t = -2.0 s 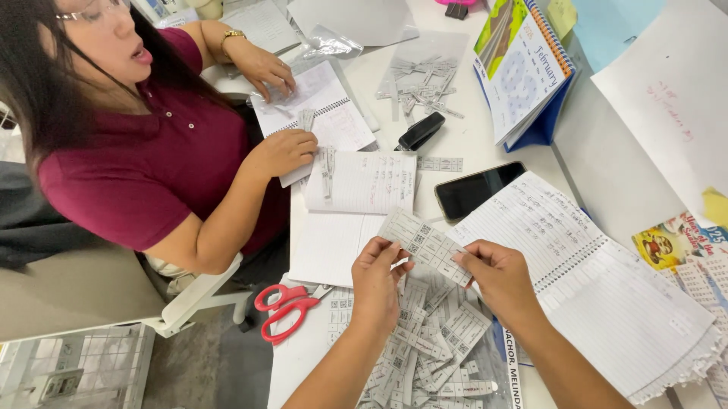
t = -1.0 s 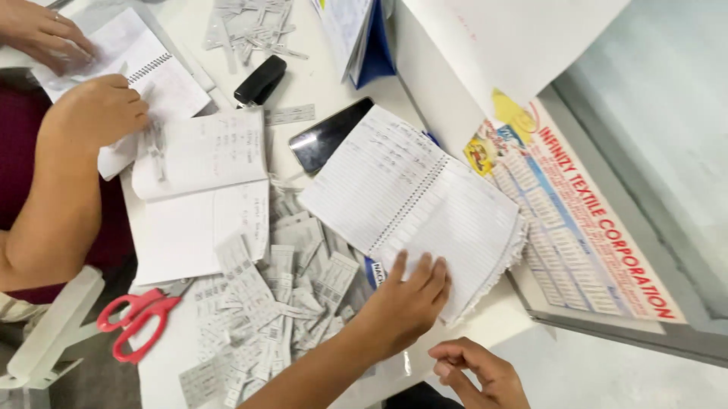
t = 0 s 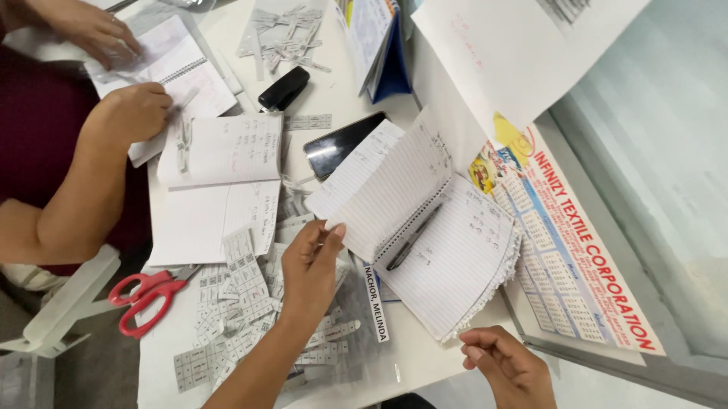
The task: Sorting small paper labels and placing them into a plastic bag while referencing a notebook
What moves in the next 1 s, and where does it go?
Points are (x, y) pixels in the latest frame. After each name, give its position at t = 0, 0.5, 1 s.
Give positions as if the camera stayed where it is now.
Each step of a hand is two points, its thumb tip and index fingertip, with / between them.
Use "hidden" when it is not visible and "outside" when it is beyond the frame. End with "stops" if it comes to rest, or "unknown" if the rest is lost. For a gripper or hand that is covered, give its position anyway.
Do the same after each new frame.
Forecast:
spiral notebook with red cover: (412, 227) (397, 221) (395, 206)
left hand: (339, 231)/(336, 244) (446, 321)/(437, 303) (381, 256)/(381, 250)
right hand: (473, 349)/(463, 339) (484, 303)/(478, 310) (476, 311)/(464, 305)

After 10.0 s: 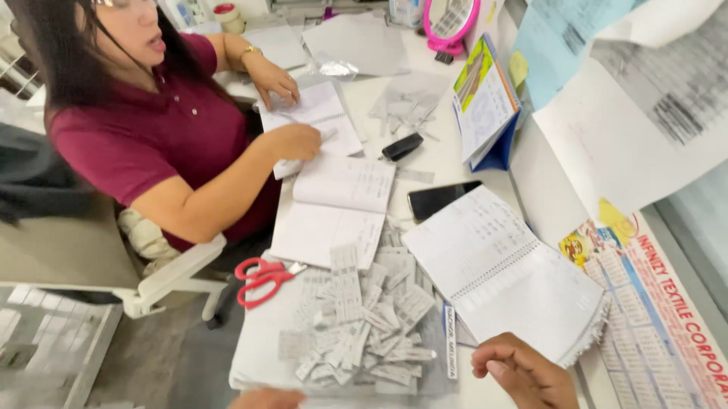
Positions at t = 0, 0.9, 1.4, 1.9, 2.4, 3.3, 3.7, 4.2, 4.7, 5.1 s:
clear plastic bag with name tag: (430, 358) (430, 358) (430, 358) (430, 358) (430, 358) (444, 344) (520, 315) (548, 280) (347, 337) (264, 359)
left hand: (293, 404)/(301, 395) (266, 328)/(263, 295) (308, 266)/(314, 246) (336, 280)/(354, 259) (349, 354)/(315, 269) (390, 357)/(389, 305) (389, 343)/(386, 299) (468, 321)/(410, 222) (339, 306)/(330, 320) (200, 372)/(169, 344)
right hand: (493, 362)/(476, 366) (393, 308)/(391, 283) (471, 347)/(470, 324) (481, 343)/(485, 327) (441, 361)/(447, 331) (460, 340)/(462, 333) (596, 304)/(592, 291) (666, 254)/(660, 237) (352, 352)/(348, 314) (308, 291)/(306, 299)

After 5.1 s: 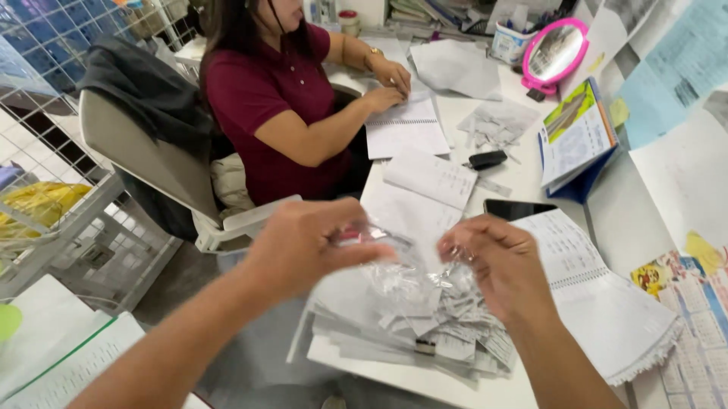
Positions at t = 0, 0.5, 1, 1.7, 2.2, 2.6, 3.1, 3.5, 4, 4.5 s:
clear plastic bag with name tag: (404, 278) (378, 213) (399, 139) (272, 233) (336, 236) (345, 217) (349, 213) (358, 216) (387, 211) (411, 214)
bunch of small paper labels: (455, 318) (455, 318) (455, 318) (455, 318) (445, 297) (436, 294) (439, 275) (411, 265) (403, 249) (402, 240)
left hand: (387, 259)/(363, 235) (391, 140)/(374, 160) (385, 249)/(388, 250) (261, 279)/(263, 224) (289, 209)/(338, 208) (307, 190)/(332, 199) (330, 202)/(336, 198) (348, 219)/(352, 210) (357, 236)/(393, 227) (365, 222)/(405, 214)
right hand: (455, 234)/(455, 239) (382, 220)/(384, 187) (410, 205)/(390, 183) (404, 281)/(336, 264) (432, 334)/(407, 286) (460, 296)/(431, 273) (457, 299)/(449, 273) (413, 282)/(423, 270) (422, 265)/(397, 253) (427, 234)/(424, 250)

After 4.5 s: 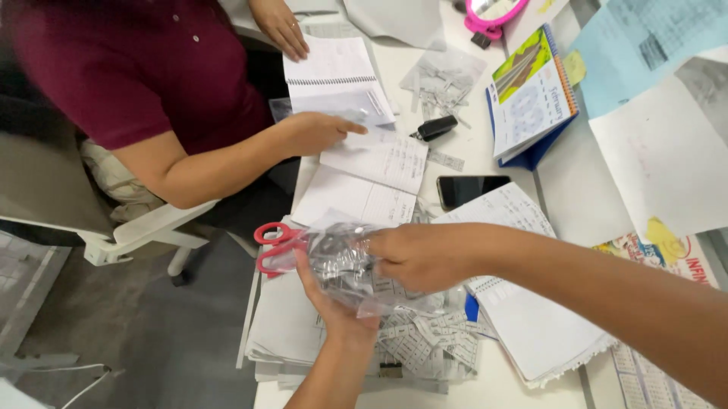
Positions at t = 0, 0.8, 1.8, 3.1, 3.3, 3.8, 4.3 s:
clear plastic bag with name tag: (353, 270) (342, 289) (296, 298) (384, 258) (392, 249) (385, 256) (379, 278)
bunch of small paper labels: (344, 264) (336, 278) (277, 281) (363, 254) (383, 249) (366, 256) (370, 271)
left hand: (292, 251)/(343, 223) (272, 260)/(327, 232) (216, 259)/(266, 237) (316, 243)/(353, 229) (327, 238)/(370, 221) (322, 239)/(358, 218) (307, 248)/(339, 232)
right hand: (374, 264)/(372, 276) (435, 377)/(423, 363) (436, 305)/(421, 283) (398, 234)/(428, 252) (431, 211)/(401, 224) (461, 286)/(412, 280) (431, 301)/(442, 306)

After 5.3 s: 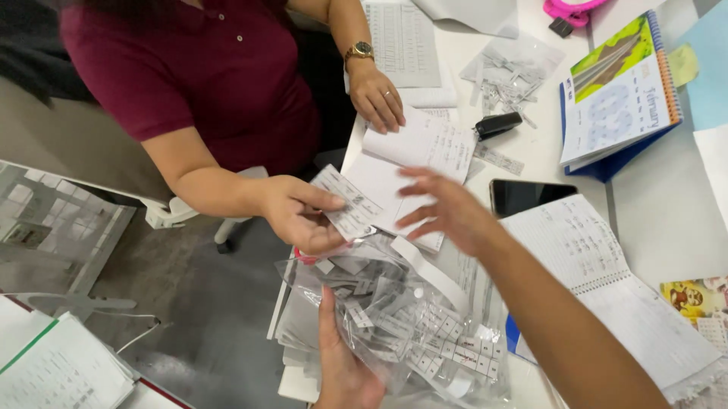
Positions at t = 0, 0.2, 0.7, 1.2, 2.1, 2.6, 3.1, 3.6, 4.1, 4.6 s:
clear plastic bag with name tag: (392, 318) (390, 328) (425, 307) (439, 332) (407, 334) (450, 328) (562, 334) (682, 337) (700, 352) (590, 314)
bunch of small paper labels: (387, 318) (390, 328) (417, 298) (423, 311) (384, 319) (425, 317) (537, 322) (656, 343) (688, 360) (565, 324)
printed label sheet: (346, 202) (374, 213) (537, 310) (511, 326) (470, 350) (513, 357) (694, 389) (675, 294) (709, 333) hidden
left hand: (327, 286)/(366, 260) (319, 289)/(358, 266) (360, 269)/(401, 248) (387, 303)/(437, 287) (326, 300)/(361, 272) (366, 292)/(416, 273) (468, 291)/(501, 270) (637, 402)/(589, 256) (663, 285)/(661, 274) (656, 277)/(634, 249)
right hand: (417, 180)/(397, 173) (380, 171)/(357, 203) (570, 310)/(567, 303) (525, 364)/(539, 360) (493, 242)/(471, 219) (620, 376)/(605, 352) (652, 407)/outside outside outside (631, 353)/(644, 308)

